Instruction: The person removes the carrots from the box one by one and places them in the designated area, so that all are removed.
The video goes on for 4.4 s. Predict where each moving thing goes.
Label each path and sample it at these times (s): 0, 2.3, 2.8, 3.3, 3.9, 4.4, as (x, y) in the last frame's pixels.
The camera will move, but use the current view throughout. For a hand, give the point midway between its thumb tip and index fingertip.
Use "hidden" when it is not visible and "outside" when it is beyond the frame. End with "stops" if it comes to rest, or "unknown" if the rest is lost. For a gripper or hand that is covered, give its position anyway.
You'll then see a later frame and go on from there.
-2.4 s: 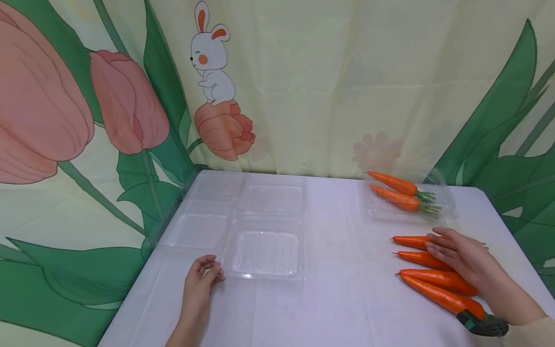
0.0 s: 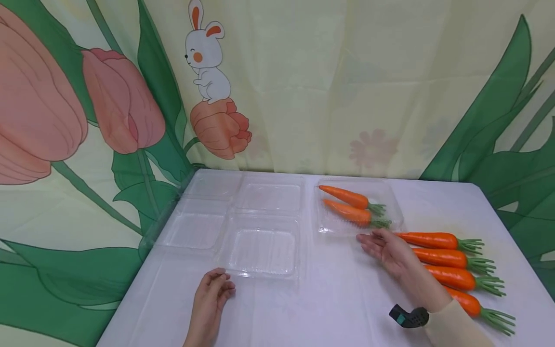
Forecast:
clear plastic clamshell carrot box: (356, 209) hidden hidden (349, 285) (347, 284) (346, 281)
orange carrot with green top: (351, 199) hidden hidden (344, 267) stops
orange carrot with green top: (354, 214) hidden hidden (347, 290) (345, 288) (344, 286)
left hand: (226, 274) (239, 265) (245, 272) (295, 303) (296, 307) (298, 310)

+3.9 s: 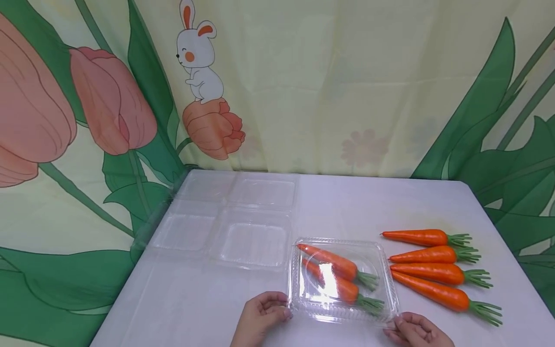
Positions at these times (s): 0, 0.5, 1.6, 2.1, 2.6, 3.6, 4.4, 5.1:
orange carrot with green top: (336, 264) (336, 262) (333, 260) (334, 257) (330, 256) stops
orange carrot with green top: (339, 286) (338, 284) (335, 282) (334, 278) stops
left hand: (291, 306) (292, 309) (293, 308) (289, 297) (291, 294) (293, 296) (297, 299) (301, 301)
right hand: (401, 320) (399, 318) (396, 316) (391, 314) (390, 310) (386, 312) (391, 309) (399, 307)

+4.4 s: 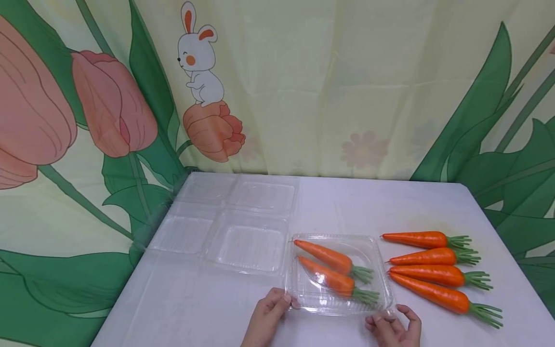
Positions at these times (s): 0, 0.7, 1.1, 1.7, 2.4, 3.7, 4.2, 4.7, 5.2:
clear plastic clamshell carrot box: (336, 275) (337, 274) (340, 273) (339, 273) (341, 270) (341, 256) (342, 250) (339, 244) (336, 248)
left hand: (297, 301) (301, 304) (299, 301) (297, 300) (292, 299) (289, 296) stops
right hand: (392, 311) (400, 309) (398, 311) (399, 302) (404, 287) (396, 236) (390, 230) (387, 228) (382, 233)

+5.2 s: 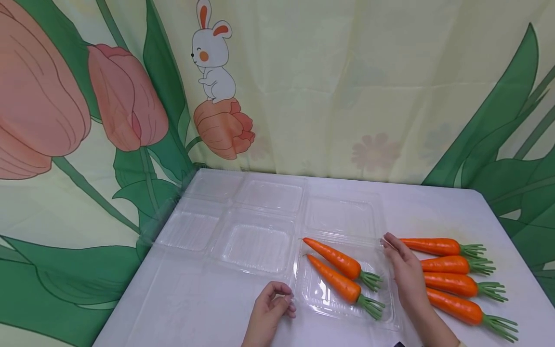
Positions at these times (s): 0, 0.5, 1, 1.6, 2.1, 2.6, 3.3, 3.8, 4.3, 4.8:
orange carrot with green top: (341, 260) (341, 260) (341, 260) (341, 260) (341, 256) (340, 255) (341, 249) (348, 240) (355, 233) (367, 227)
right hand: (393, 238) (388, 237) (388, 234) (360, 249) (348, 260) (346, 261) (347, 254) (355, 246) (363, 237) (375, 232)

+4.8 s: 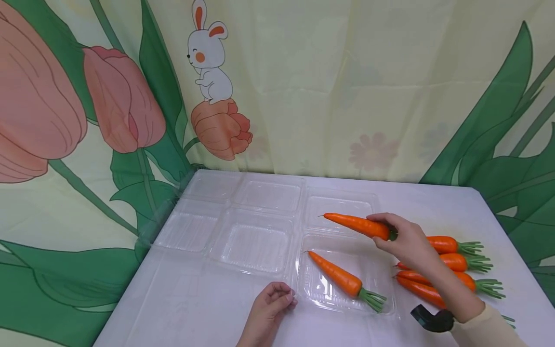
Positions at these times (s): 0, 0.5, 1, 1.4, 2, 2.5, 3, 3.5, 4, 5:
orange carrot with green top: (365, 227) (388, 223) (416, 222) (429, 220) (430, 222) (426, 229) stops
right hand: (373, 230) (395, 228) (424, 227) (439, 223) (440, 226) (437, 228) (436, 226) (436, 216) (407, 215) (345, 264)

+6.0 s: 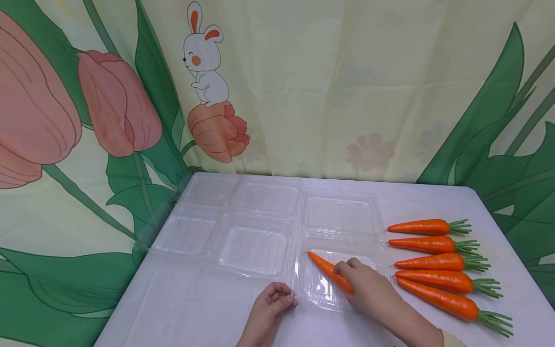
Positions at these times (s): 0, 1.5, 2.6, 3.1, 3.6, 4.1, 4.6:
orange carrot with green top: (341, 278) (341, 256) (358, 229) (366, 218) (373, 211) (385, 205) (401, 203)
right hand: (344, 287) (346, 263) (363, 233) (375, 222) (382, 214) (392, 210) (408, 208)

